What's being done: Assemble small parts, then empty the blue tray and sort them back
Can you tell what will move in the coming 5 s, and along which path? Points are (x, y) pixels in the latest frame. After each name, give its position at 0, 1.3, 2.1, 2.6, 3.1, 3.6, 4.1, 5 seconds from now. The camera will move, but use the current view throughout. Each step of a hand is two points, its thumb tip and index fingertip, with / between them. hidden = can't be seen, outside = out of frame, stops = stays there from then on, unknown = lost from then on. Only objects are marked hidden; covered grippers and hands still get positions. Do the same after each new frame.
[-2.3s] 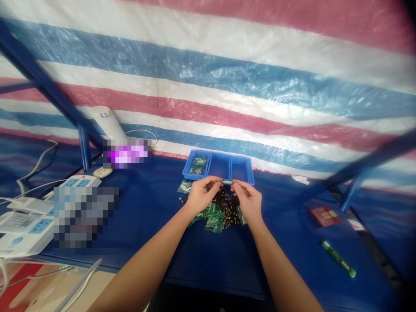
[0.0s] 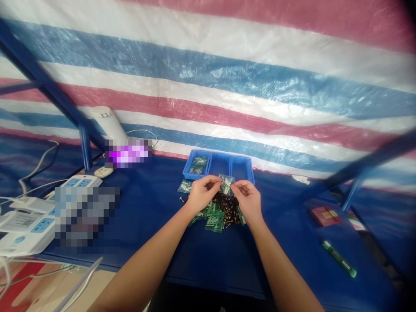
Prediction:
left hand: (220, 183)/(222, 182) (222, 184)/(219, 181) (225, 187)/(224, 187) (220, 182)/(219, 182) (218, 182)/(222, 180) (222, 184)/(221, 178) (221, 183)/(220, 174) (222, 183)/(220, 181)

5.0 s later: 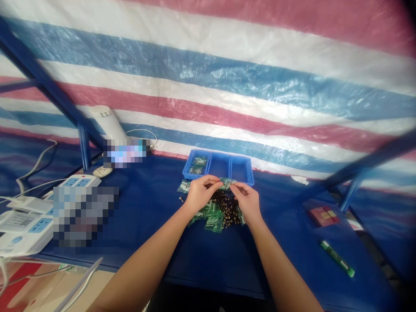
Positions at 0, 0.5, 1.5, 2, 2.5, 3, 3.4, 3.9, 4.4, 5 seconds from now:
small green plastic parts bag: (225, 184) (227, 182) (187, 160) (194, 167) (197, 167) stops
left hand: (222, 184)/(220, 181) (220, 183)/(220, 182) (187, 164)/(179, 163) (193, 169)/(191, 167) (216, 183)/(217, 182) (220, 188)/(222, 188) (220, 188)/(222, 189) (220, 189)/(222, 189) (224, 194)/(227, 192) (224, 191)/(226, 191)
right hand: (232, 186)/(232, 185) (236, 183)/(233, 182) (230, 188)/(231, 186) (230, 189)/(230, 188) (225, 198)/(220, 193) (223, 196)/(219, 196) (219, 203)/(218, 204) (223, 200)/(221, 203) (231, 189)/(227, 187) (229, 188)/(228, 186)

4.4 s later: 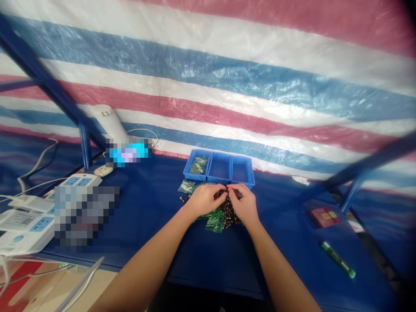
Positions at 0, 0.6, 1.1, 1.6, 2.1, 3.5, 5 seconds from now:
left hand: (225, 195)/(227, 192) (224, 191)/(227, 191) stops

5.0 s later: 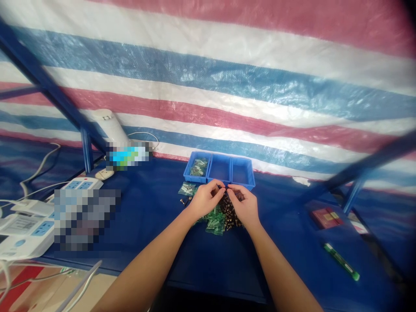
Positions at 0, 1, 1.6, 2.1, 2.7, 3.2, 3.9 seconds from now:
tiny black and brass part: (226, 187) (250, 182) hidden hidden hidden hidden hidden
right hand: (230, 190)/(229, 186) (253, 180)/(254, 178) (246, 184)/(243, 182) (225, 197)/(220, 193) (227, 195)/(223, 194) (227, 194)/(223, 193) (231, 193)/(230, 193)

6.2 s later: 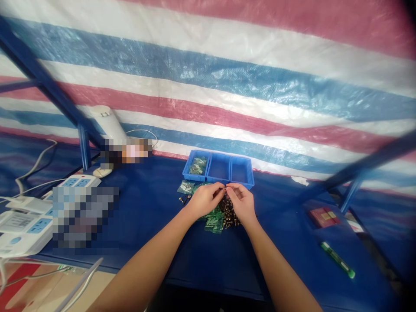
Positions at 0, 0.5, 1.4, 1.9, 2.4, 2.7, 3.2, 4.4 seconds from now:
tiny black and brass part: (226, 186) (224, 186) (224, 188) (223, 186) (224, 187) (225, 186) (224, 187) (212, 177)
left hand: (224, 191)/(227, 192) (224, 190)/(222, 198) (223, 187)/(218, 198) (222, 186)/(221, 193) (223, 187)/(221, 194) (223, 187)/(222, 192) (222, 186)/(222, 192) (212, 178)/(213, 189)

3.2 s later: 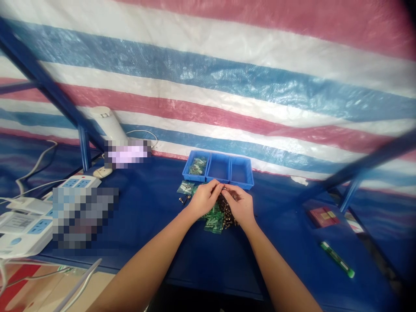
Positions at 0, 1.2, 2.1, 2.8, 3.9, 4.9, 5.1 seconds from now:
tiny black and brass part: (224, 186) (212, 177) (223, 162) stops
small green plastic parts bag: hidden hidden hidden (212, 191) (225, 184) stops
left hand: (222, 186)/(221, 192) (212, 177)/(212, 189) (215, 192)/(214, 189) (215, 193)/(210, 187) (222, 184)/(218, 188) (222, 184)/(219, 173) (222, 184)/(219, 178)
right hand: (225, 191)/(224, 185) (226, 187)/(226, 180) (224, 196)/(218, 190) (223, 197)/(217, 190) (231, 186)/(230, 183) (231, 187)/(232, 186) (231, 186)/(235, 183)

